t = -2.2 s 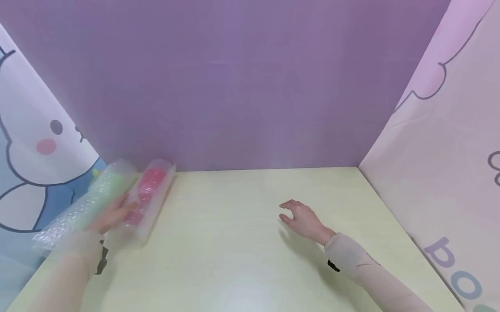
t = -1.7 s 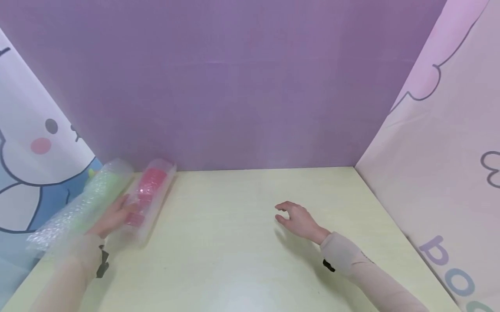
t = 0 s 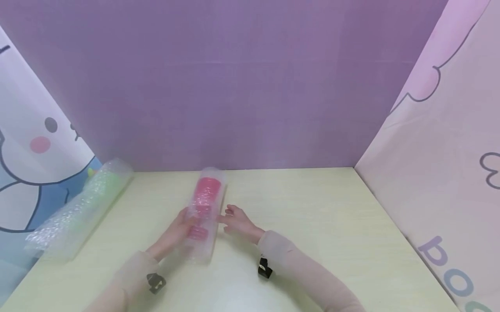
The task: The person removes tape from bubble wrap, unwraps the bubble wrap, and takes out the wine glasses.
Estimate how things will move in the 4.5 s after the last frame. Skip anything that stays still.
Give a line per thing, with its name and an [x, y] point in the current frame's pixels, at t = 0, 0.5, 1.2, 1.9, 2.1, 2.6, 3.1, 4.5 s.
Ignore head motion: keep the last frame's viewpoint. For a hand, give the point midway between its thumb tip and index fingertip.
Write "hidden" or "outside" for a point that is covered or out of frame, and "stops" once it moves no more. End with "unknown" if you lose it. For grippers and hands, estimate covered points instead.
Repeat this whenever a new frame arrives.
red plastic wine glass: [205, 203] [213, 205] [240, 208] [249, 208] stops
clear bubble wrap sheet: [205, 214] [213, 217] [241, 220] [249, 220] stops
left hand: [191, 210] [203, 214] [233, 219] [241, 206] [249, 202] [252, 207] stops
right hand: [220, 211] [221, 215] [249, 218] [260, 219] [260, 219] [260, 219] [259, 212] [253, 215]

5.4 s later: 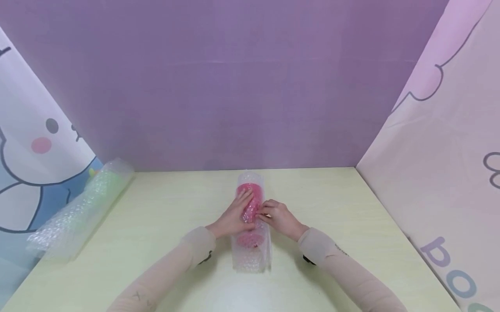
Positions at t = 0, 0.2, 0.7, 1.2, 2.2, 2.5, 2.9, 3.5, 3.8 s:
right hand: [255, 216] [256, 216] [255, 215] [255, 214] [259, 210] [259, 209] [261, 209] [270, 208] [273, 210]

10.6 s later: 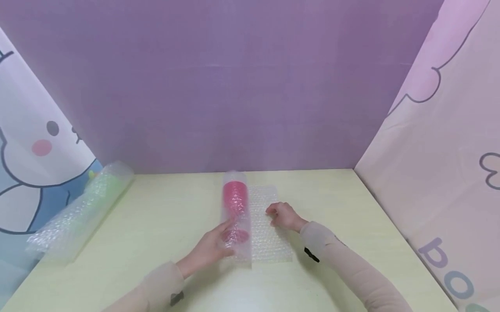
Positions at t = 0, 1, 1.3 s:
left hand: [233, 234] [213, 231] [209, 228]

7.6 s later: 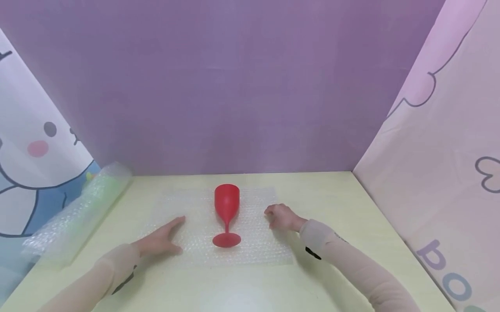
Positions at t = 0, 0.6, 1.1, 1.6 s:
right hand: [266, 219] [246, 199] [233, 196] [227, 194]

